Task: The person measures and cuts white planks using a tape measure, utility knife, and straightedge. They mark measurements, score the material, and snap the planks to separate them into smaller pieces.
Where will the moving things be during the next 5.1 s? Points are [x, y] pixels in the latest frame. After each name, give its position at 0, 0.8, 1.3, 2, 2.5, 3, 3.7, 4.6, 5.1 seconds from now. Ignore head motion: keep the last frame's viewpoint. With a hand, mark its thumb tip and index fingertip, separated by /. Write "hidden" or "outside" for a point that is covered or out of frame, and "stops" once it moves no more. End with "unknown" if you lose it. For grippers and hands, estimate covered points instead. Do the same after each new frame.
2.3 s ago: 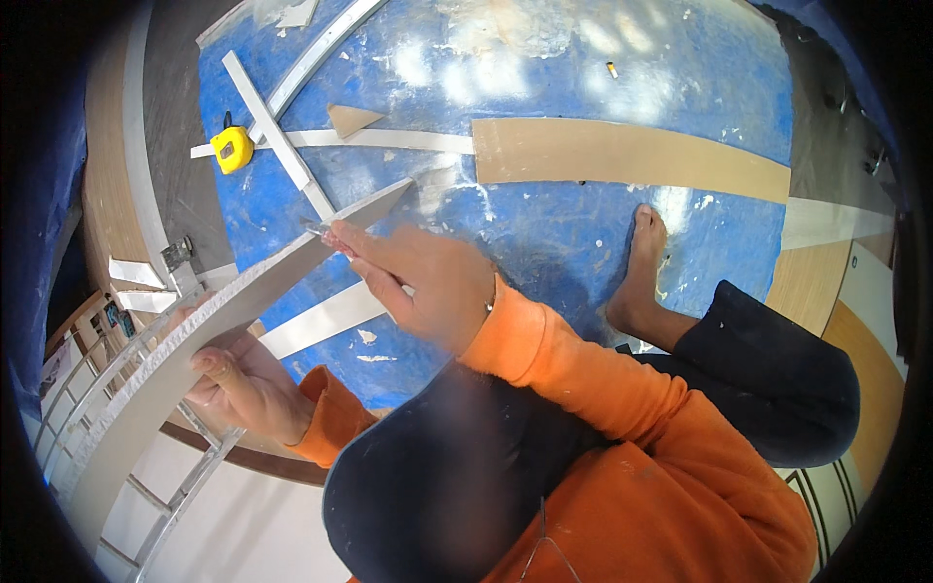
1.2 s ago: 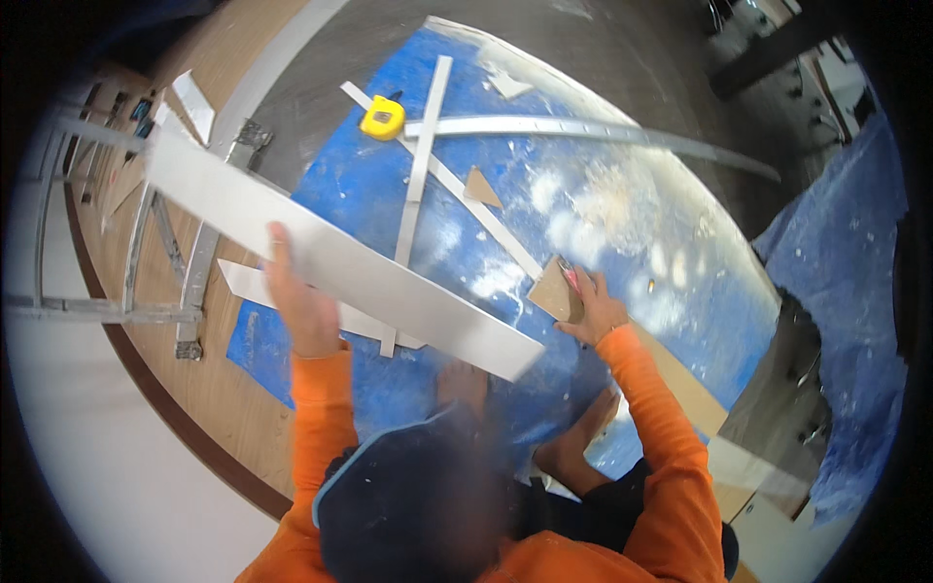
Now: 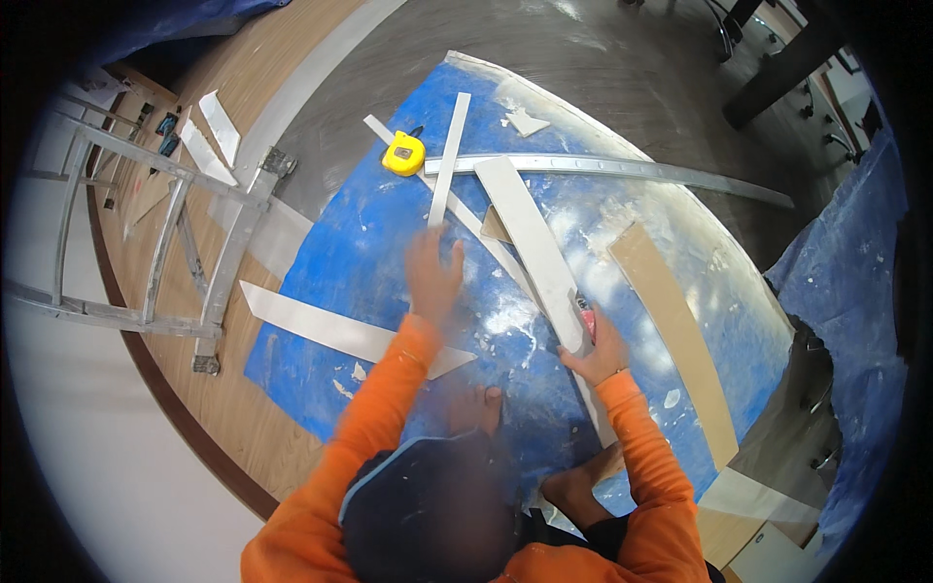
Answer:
wide white plank: [558, 291] [565, 291] [520, 305] [509, 323] [515, 313] [505, 295] stops
pink utility knife: [588, 316] [582, 311] [560, 347] [537, 348] [547, 359] [572, 328] [486, 289] [542, 297] [541, 315]
narrow white strip: [436, 226] [298, 342] [315, 353] [327, 348] stops
yellow tape measure: [404, 154] [404, 154] [404, 154] [404, 154] [404, 154] [402, 149] [476, 305] [544, 310] [536, 327]
left hand: [460, 246]/[442, 223] [301, 352]/[290, 332] [322, 349]/[301, 338] [412, 249]/[394, 229] [422, 237]/[405, 216] [420, 161]/[389, 141] [453, 290]/[465, 281] [415, 246]/[409, 248] [435, 227]/[424, 221]
right hand: [562, 352]/[595, 303] [565, 343]/[589, 301] [545, 374]/[564, 325] [529, 376]/[543, 329] [542, 384]/[554, 342] [566, 333]/[567, 316] [470, 329]/[463, 276] [539, 328]/[537, 287] [525, 345]/[534, 301]

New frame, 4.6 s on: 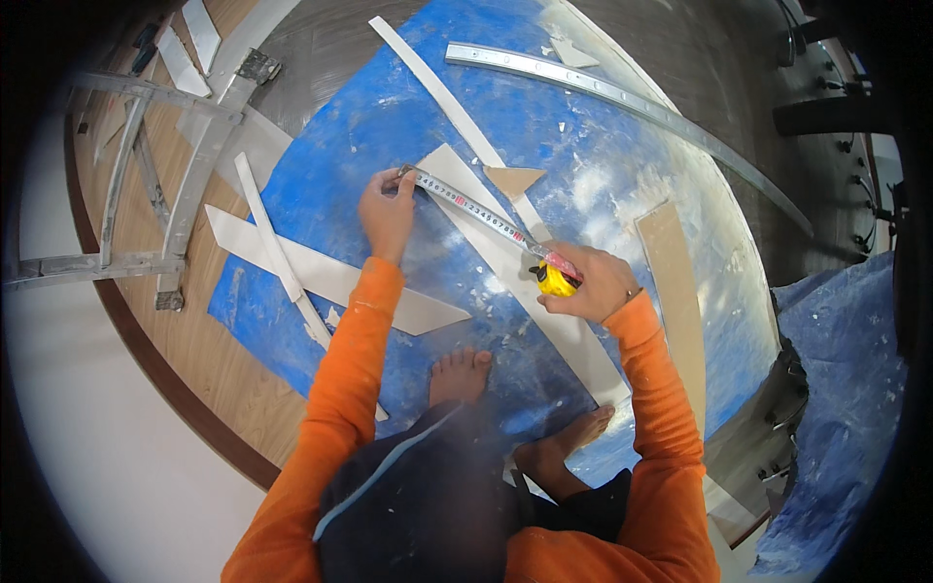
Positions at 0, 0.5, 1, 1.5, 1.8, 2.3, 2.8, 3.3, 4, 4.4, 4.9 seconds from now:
pink utility knife: [557, 262] [551, 282] [557, 277] [545, 277] [486, 243] [437, 227] [431, 224] [422, 217] [546, 273] [524, 337] [681, 318]
yellow tape measure: [555, 278] [544, 297] [550, 287] [542, 291] [552, 287] [553, 288] [553, 289] [551, 288] [539, 289] [507, 326] [490, 335]
left hand: [413, 174]/[405, 176] [441, 156]/[428, 147] [460, 161]/[450, 144] [473, 183]/[465, 153] [463, 173]/[464, 151] [461, 170]/[460, 144] [460, 170]/[457, 144] [455, 168]/[455, 144] [450, 180]/[448, 168] [446, 290]/[444, 286] [472, 299]/[472, 296]
right hand: [547, 298]/[552, 249] [527, 314]/[546, 264] [536, 301]/[556, 255] [531, 300]/[552, 257] [473, 243]/[477, 240] [455, 203]/[446, 204] [457, 195]/[436, 209] [455, 192]/[431, 199] [529, 281]/[553, 249] [527, 345]/[524, 304] [660, 322]/[698, 295]

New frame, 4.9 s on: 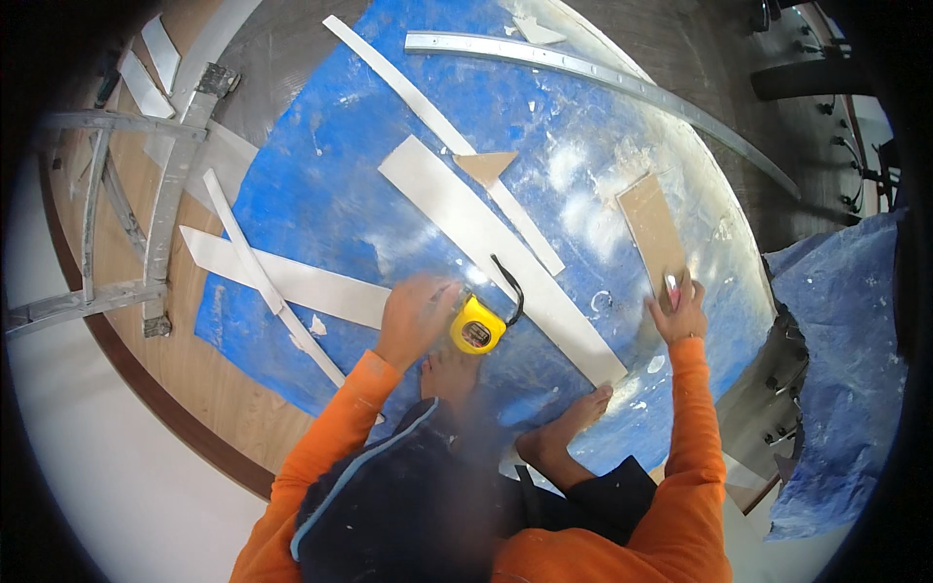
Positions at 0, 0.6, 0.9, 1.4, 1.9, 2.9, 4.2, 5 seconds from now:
pink utility knife: [672, 291] [640, 289] [565, 284] [572, 251] [623, 248] [593, 267] [600, 265] [603, 279]
long brown plank: [675, 299] [641, 296] [531, 257] [495, 213] [520, 161] [507, 215] stops
left hand: [454, 293]/[454, 289] [548, 217]/[525, 197] [368, 234]/[358, 221] [307, 206]/[298, 203] [326, 161]/[317, 156] [439, 256]/[424, 206] [442, 259]/[424, 221] [439, 262]/[421, 224]
right hand: [652, 297]/[687, 267] [626, 317]/[642, 261] [562, 313]/[563, 236] [579, 275]/[563, 218] [614, 259]/[608, 213] [593, 277]/[580, 236] [597, 277]/[583, 234] [601, 288]/[585, 246]

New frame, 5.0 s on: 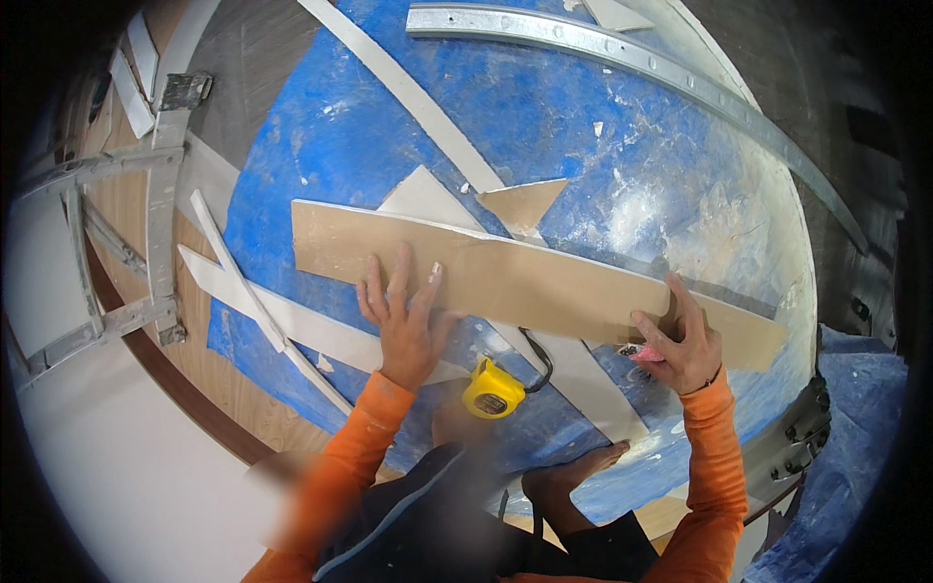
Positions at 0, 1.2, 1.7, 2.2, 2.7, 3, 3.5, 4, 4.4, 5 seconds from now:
pink utility knife: [647, 353] [589, 406] [573, 424] [565, 424] [596, 405] [620, 382] [644, 349] [638, 350] [647, 338] [645, 337]
long brown plank: [547, 287] [501, 322] [483, 327] [479, 328] [498, 318] [517, 306] [542, 286] [536, 288] [540, 281] [539, 280]
left hand: [458, 309]/[437, 269] [429, 328]/[413, 283] [416, 336]/[406, 287] [413, 335]/[403, 286] [428, 326]/[414, 280] [435, 320]/[423, 276] [453, 309]/[433, 269] stops
right hand: [642, 355]/[635, 315] [586, 408]/[590, 374] [565, 425]/[572, 387] [560, 427]/[567, 389] [590, 407]/[595, 371] [612, 389]/[615, 351] [641, 359]/[635, 318] [637, 355]/[631, 317] [643, 345]/[637, 304] [640, 348]/[635, 304]

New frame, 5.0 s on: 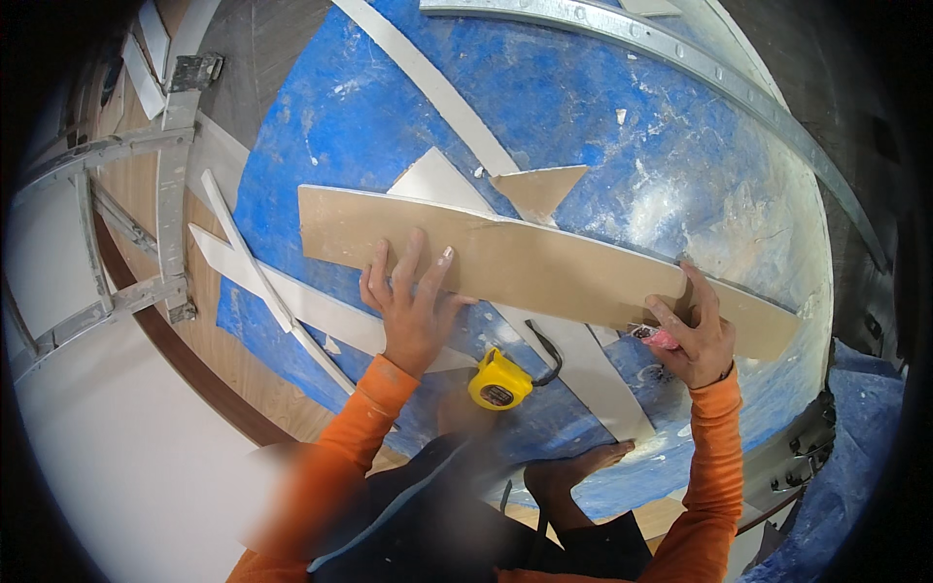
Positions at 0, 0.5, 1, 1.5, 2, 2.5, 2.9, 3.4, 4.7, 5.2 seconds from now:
pink utility knife: [659, 337] [659, 336] [661, 336] [666, 331] [670, 328] [673, 322] [674, 320] [678, 316] [679, 306] [681, 304]
long brown plank: [554, 271] [554, 269] [552, 268] [554, 265] [557, 265] [559, 262] [557, 260] [560, 258] [561, 250] [563, 249]
right hand: [653, 347]/[652, 303] [653, 348]/[653, 302] [657, 344]/[654, 300] [660, 342]/[658, 296] [662, 335]/[661, 292] [667, 330]/[664, 286] [669, 324]/[666, 282] [675, 323]/[670, 279] [677, 314]/[671, 271] [677, 309]/[670, 269]

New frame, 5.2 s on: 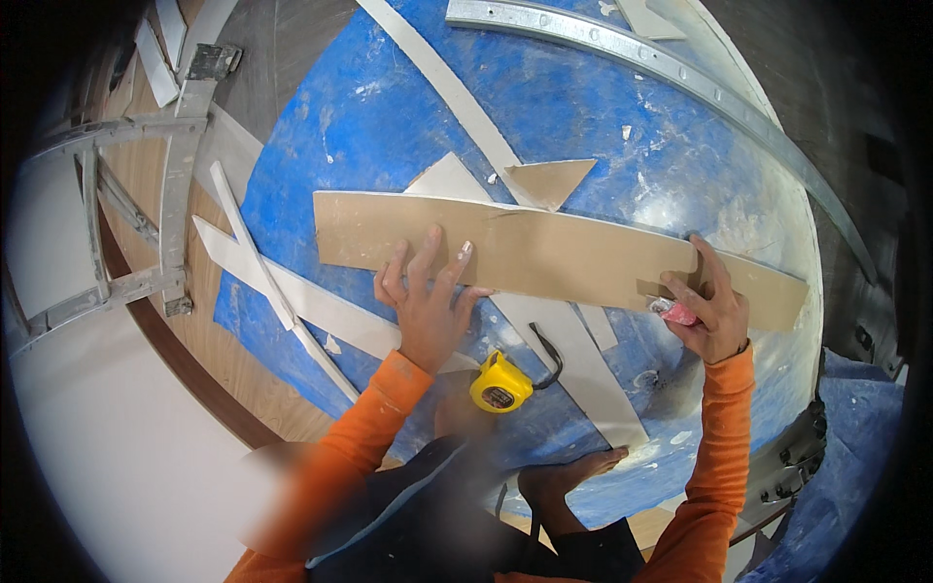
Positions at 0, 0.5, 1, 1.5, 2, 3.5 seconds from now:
pink utility knife: [676, 312] [676, 309] [510, 223] [433, 191] [538, 206] [508, 195]
right hand: [673, 317]/[667, 277] [672, 314]/[671, 273] [533, 239]/[523, 214] [467, 210]/[454, 189] [565, 227]/[558, 211] [528, 206]/[524, 189]

